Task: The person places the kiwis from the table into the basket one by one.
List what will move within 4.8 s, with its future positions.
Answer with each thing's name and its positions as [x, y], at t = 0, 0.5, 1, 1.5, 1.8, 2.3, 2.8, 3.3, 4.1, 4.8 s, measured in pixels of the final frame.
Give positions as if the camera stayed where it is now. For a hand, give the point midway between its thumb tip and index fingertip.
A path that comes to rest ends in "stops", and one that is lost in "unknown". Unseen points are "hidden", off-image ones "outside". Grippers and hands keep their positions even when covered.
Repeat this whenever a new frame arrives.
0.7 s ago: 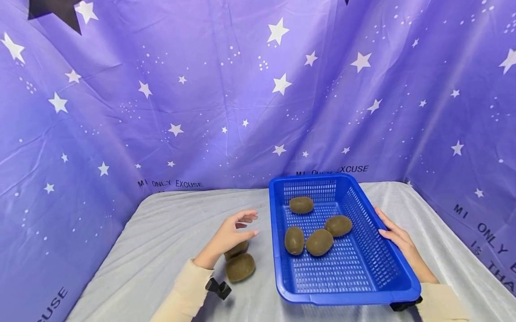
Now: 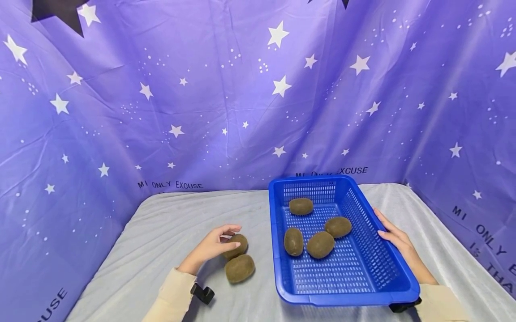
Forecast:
brown kiwi: [235, 246] [235, 246] [236, 246] [236, 243] [240, 239] [247, 233] [258, 229] [277, 229] [293, 237] [332, 279]
left hand: [242, 237] [242, 242] [242, 243] [242, 238] [245, 234] [253, 228] [264, 224] [282, 224] [301, 234] [283, 235]

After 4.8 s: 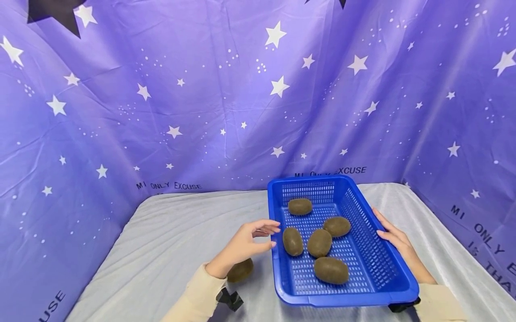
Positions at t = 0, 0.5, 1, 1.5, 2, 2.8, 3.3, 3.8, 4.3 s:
brown kiwi: [239, 270] [239, 270] [239, 270] [239, 270] [239, 270] [239, 268] [239, 267] [242, 256] [252, 245]
left hand: [282, 236] [264, 243] [256, 249] [250, 256] [246, 261] [247, 267] [247, 266] [251, 253] [261, 242]

